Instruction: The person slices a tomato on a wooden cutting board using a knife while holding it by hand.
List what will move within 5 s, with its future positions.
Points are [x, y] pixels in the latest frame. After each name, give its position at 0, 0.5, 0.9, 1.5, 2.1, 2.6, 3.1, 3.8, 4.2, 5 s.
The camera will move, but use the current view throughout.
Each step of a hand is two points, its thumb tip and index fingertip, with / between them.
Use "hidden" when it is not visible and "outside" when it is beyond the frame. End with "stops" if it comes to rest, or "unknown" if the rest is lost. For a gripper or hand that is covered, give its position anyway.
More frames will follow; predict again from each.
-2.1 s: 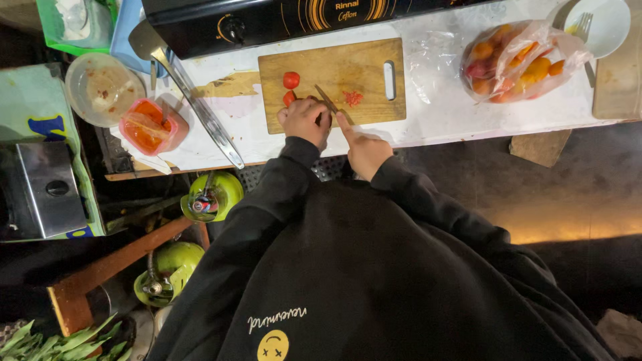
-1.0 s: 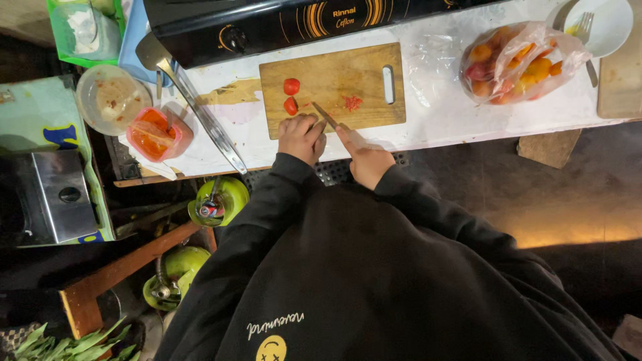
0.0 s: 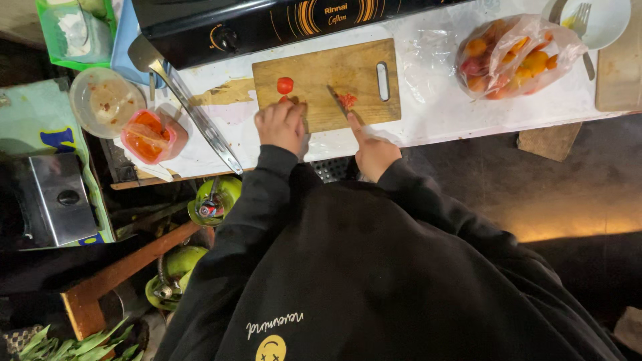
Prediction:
kitchen knife: [341, 105] [339, 107] [341, 105] [334, 105] [331, 105] [337, 111] [328, 105] [326, 105] [330, 113] [327, 112]
left hand: [298, 121]/[302, 107] [308, 111]/[310, 106] [322, 115]/[327, 110] [317, 117]/[317, 114] [320, 117]/[317, 109] [321, 117]/[320, 116] stops
right hand: [363, 153]/[355, 114] [365, 154]/[354, 114] [363, 151]/[354, 111] [358, 151]/[345, 112] [357, 146]/[342, 111] [361, 155]/[348, 117] [353, 149]/[339, 111] [351, 150]/[336, 114] [355, 157]/[343, 120] [352, 151]/[337, 115]

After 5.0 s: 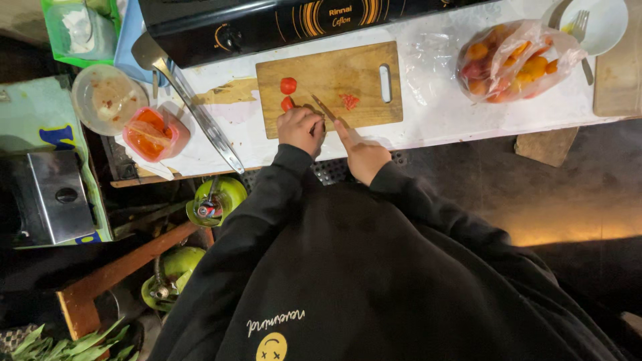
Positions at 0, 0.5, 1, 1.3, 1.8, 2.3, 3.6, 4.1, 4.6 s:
left hand: [320, 123]/[320, 121] [322, 123]/[319, 121] [322, 121]/[320, 119] [323, 123]/[321, 122] [324, 122]/[321, 121] [323, 122]/[321, 122] [306, 122]/[308, 114] [306, 123]/[299, 115] [305, 124]/[300, 116]
right hand: [354, 153]/[340, 117] [351, 156]/[338, 120] [357, 159]/[347, 121] [352, 156]/[339, 119] [357, 160]/[347, 122] [353, 158]/[339, 123] [356, 163]/[342, 124] [353, 167]/[337, 131] [360, 164]/[354, 125]

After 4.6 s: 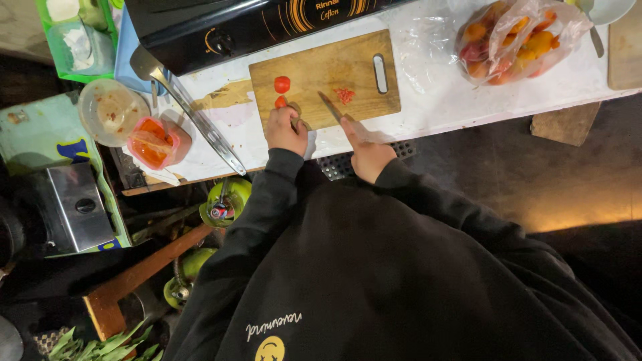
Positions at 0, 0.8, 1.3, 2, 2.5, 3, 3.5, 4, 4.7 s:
kitchen knife: [335, 111] [336, 113] [352, 95] [354, 112] [341, 121] [333, 114] [326, 110] [329, 113] [327, 105]
red tomato piece: [281, 102] [281, 102] [281, 102] [281, 102] [268, 106] [304, 111] [308, 109] [316, 106] [321, 109]
left hand: [300, 123]/[294, 115] [300, 122]/[297, 114] [298, 123]/[295, 114] [289, 123]/[286, 114] [277, 115]/[271, 100] [315, 119]/[312, 105] [314, 119]/[311, 107] [318, 117]/[314, 106] [323, 118]/[319, 111]
right hand: [358, 159]/[349, 120] [361, 157]/[346, 116] [374, 141]/[364, 100] [375, 150]/[366, 111] [359, 161]/[351, 121] [344, 150]/[349, 137] [340, 153]/[348, 147] [343, 161]/[350, 150] [342, 152]/[348, 139]

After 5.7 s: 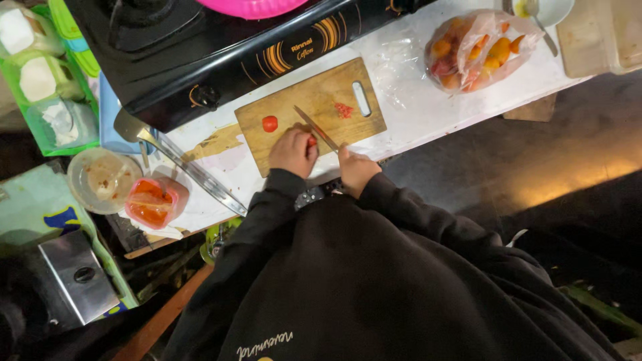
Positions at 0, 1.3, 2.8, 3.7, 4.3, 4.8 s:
right hand: [346, 172]/[347, 148] [350, 170]/[353, 163] stops

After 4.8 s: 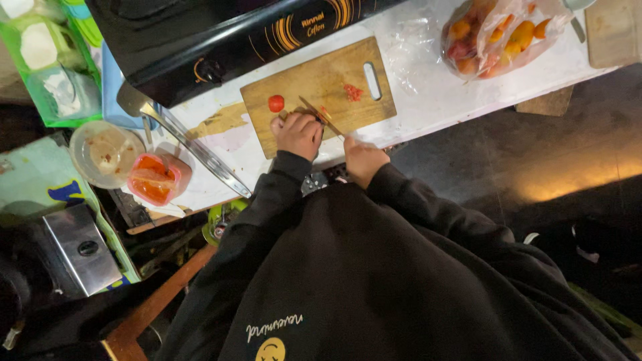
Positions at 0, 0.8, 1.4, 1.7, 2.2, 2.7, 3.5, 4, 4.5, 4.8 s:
kitchen knife: [324, 119] [348, 117] [353, 111] [353, 110] [348, 120] [343, 124] [338, 125] [342, 126] stops
thin tomato slices: [324, 112] [328, 116] [320, 109] [316, 106] [310, 101] stops
left hand: [320, 126]/[316, 129] [322, 124]/[318, 122] [325, 122]/[328, 117] [316, 110]/[314, 108] [305, 126]/[302, 123] [325, 135]/[326, 128] [329, 132]/[328, 131] stops
right hand: [351, 156]/[355, 149] [363, 155]/[370, 150] [373, 150]/[378, 141] [377, 145]/[380, 137] [376, 150]/[376, 135] [375, 154]/[376, 141] [372, 151]/[370, 137] [377, 151]/[378, 137] stops

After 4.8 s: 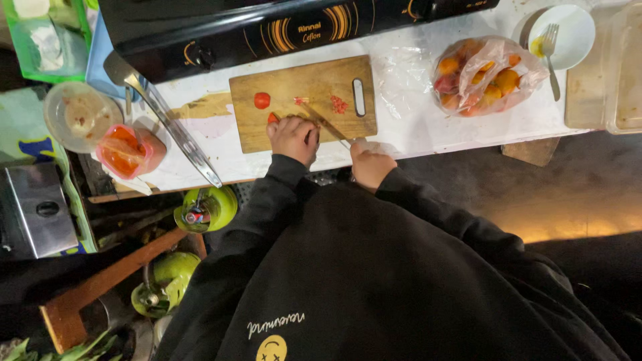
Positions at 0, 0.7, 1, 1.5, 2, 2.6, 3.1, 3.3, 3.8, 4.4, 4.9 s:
left hand: [315, 130]/[313, 130] [314, 128]/[312, 128] [315, 128]/[313, 128] [314, 130]/[313, 129] [314, 129]/[312, 129] [315, 130]/[314, 130] [317, 129]/[314, 129] [316, 130]/[312, 130] [315, 128]/[312, 130] [314, 130]/[312, 131] [293, 105]/[297, 98]

